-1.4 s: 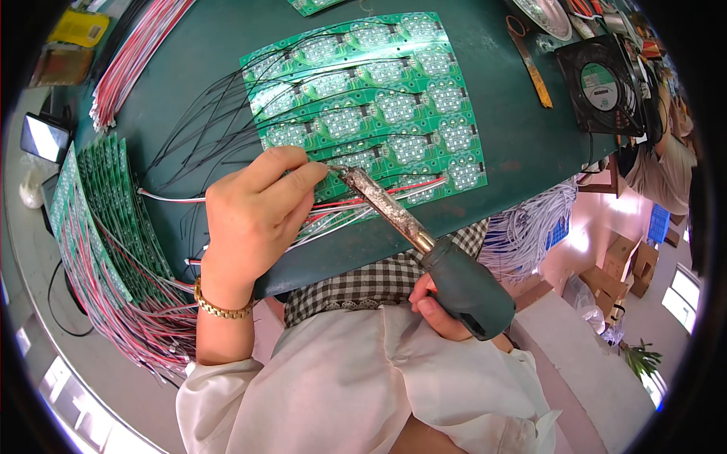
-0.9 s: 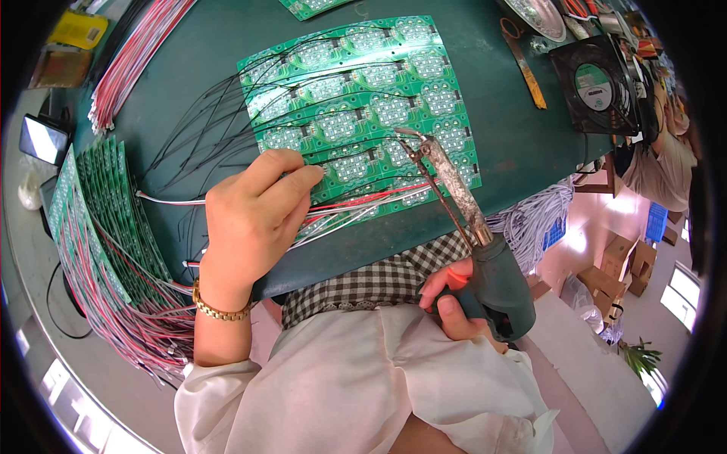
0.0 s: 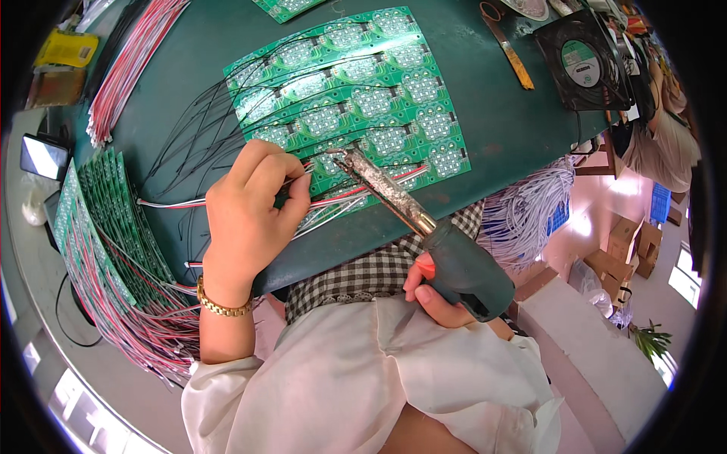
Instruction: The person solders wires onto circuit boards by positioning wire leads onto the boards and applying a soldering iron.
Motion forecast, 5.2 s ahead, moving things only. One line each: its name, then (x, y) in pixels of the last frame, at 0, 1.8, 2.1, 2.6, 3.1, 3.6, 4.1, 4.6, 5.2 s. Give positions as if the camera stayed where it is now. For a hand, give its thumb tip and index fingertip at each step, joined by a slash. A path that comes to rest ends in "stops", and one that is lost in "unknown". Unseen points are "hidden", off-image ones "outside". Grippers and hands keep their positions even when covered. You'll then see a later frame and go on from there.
soldering gun: (448, 247) (512, 94) (522, 110) (536, 108) (508, 149) (499, 139) (481, 140) (500, 136) (528, 130)
red and white wire lead: (195, 203) (253, 229) stops
left hand: (295, 175)/(294, 171) (350, 237)/(314, 158) (360, 250)/(339, 184) (100, 82)/(103, 75) (105, 112)/(105, 101) (96, 109)/(88, 107) (86, 130)/(72, 112) (91, 119)/(96, 116) (77, 120)/(91, 108)
right hand: (419, 290)/(413, 265) (490, 159)/(476, 111) (499, 170)/(492, 128) (503, 162)/(498, 123) (477, 178)/(484, 139) (459, 180)/(470, 140) (451, 185)/(459, 144) (455, 187)/(467, 145) (481, 188)/(488, 140)

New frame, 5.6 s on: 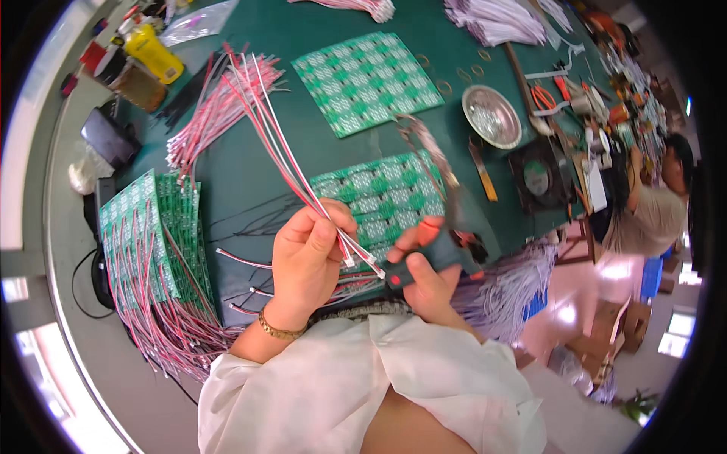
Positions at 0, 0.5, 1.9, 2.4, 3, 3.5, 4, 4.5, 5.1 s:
soldering gun: (457, 213) (430, 209) (479, 238) (413, 222) (437, 231) (459, 255) (465, 281) (452, 302) (463, 286)
red and white wire lead: (284, 170) (298, 240) (261, 215) (296, 218) (305, 220) (328, 227) (333, 251) (341, 270) (234, 260)
red and white wire lead: (289, 170) (298, 238) (278, 160) stops
red and white wire lead: (293, 168) (297, 236) (275, 151) stops
left hand: (319, 217)/(336, 221) (360, 262)/(361, 259) (282, 225)/(310, 234) (321, 236)/(343, 241) (361, 255)/(368, 229) (358, 254)/(370, 254) (264, 205)/(278, 197) (288, 211)/(298, 209) (308, 244)/(309, 240)
right hand: (411, 259)/(428, 218) (390, 261)/(404, 224) (427, 274)/(451, 245) (369, 283)/(388, 237) (379, 277)/(404, 240) (392, 288)/(419, 261) (409, 310)/(434, 288) (408, 318)/(425, 311) (422, 309)/(438, 284)

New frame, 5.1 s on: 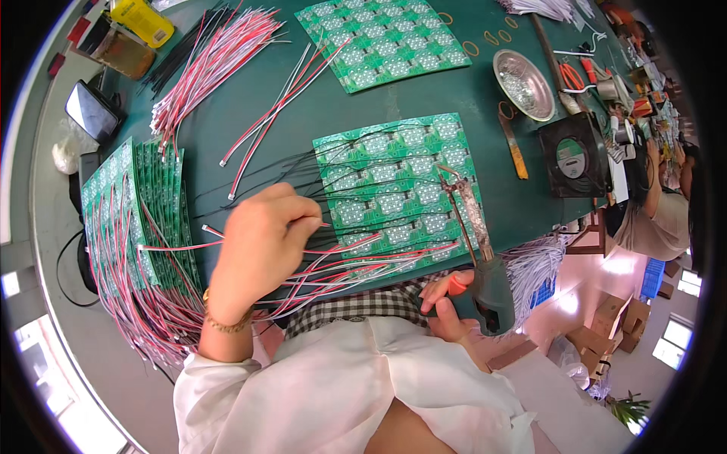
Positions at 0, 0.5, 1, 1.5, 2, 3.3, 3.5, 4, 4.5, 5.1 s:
soldering gun: (490, 275) (460, 264) (449, 277) (429, 287) (442, 286) (433, 286) stops
red and white wire lead: (216, 243) (244, 238) stops
left hand: (308, 221)/(308, 216) (322, 218)/(315, 219) stops
right hand: (441, 299)/(461, 271) (419, 303)/(428, 270) (439, 321)/(423, 308) (417, 333)/(413, 308) (437, 331)/(420, 312) (435, 334)/(415, 304) (430, 332)/(412, 296) (436, 334)/(417, 313) (432, 330)/(416, 309) (433, 325)/(415, 314)

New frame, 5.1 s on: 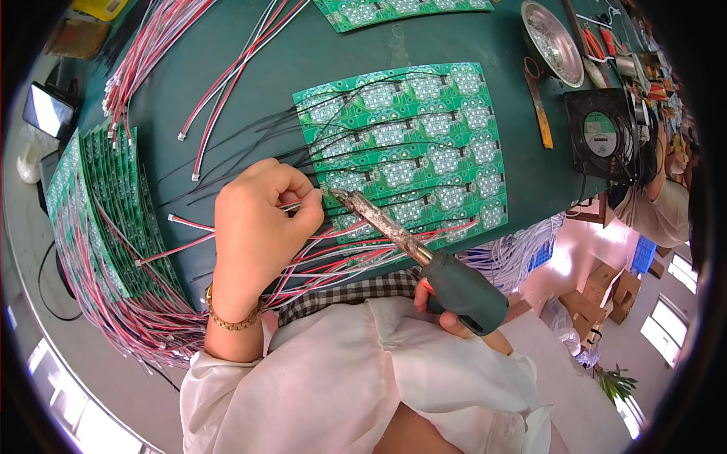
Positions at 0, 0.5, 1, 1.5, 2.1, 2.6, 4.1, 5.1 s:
soldering gun: (443, 272) (449, 268) (444, 267) (457, 271) (487, 261) (521, 259) (523, 285) (507, 253)
red and white wire lead: (209, 237) (211, 236) (211, 234) (221, 235) (234, 237) stops
red and white wire lead: (225, 101) (225, 101) (225, 101) (225, 101) (225, 101) (214, 89) (282, 416) (246, 208)
right hand: (447, 321)/(422, 299) (451, 330)/(425, 296) (447, 330)/(423, 294) (450, 330)/(426, 277) (471, 324)/(455, 265) (498, 318)/(485, 256) (475, 295)/(497, 277) (463, 269)/(468, 255)

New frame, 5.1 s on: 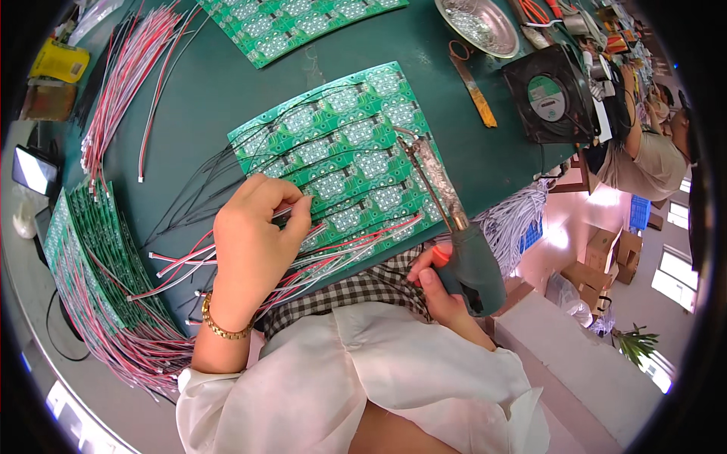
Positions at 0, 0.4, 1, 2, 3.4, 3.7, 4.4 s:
soldering gun: (468, 243) (461, 244) (431, 277) (443, 269) (426, 273) (436, 277) (426, 278)
right hand: (423, 266)/(428, 251) (412, 273)/(413, 265) (409, 312)/(410, 290) (411, 309)/(412, 288) (407, 317)/(404, 281) (409, 316)/(409, 290) (406, 320)/(402, 290)

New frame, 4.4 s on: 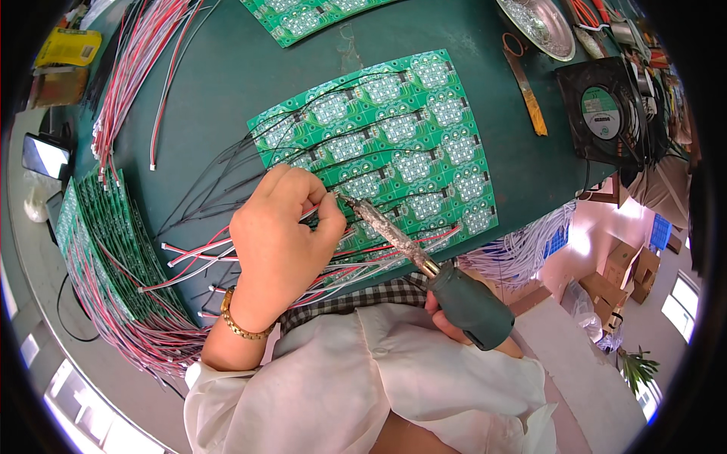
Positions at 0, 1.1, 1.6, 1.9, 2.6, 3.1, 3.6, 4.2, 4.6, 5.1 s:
soldering gun: (451, 284) (464, 282) (481, 277) (502, 264) (504, 262) (491, 216) (520, 246) (502, 271) (503, 250) (498, 249)
red and white wire lead: (225, 236) hidden (223, 236) (206, 250) (211, 284) stops
red and white wire lead: (168, 82) (168, 82) (168, 82) (168, 82) (160, 90) (238, 234) (274, 238) (326, 268) (242, 324) (253, 255)
right hand: (425, 325)/(425, 295) (431, 322)/(433, 291) (438, 304)/(441, 287) (463, 297)/(460, 285) (469, 301)/(475, 262) (433, 287)/(446, 236) (418, 291)/(451, 259) (444, 298)/(474, 271) (451, 283)/(466, 255) (444, 282)/(465, 247)

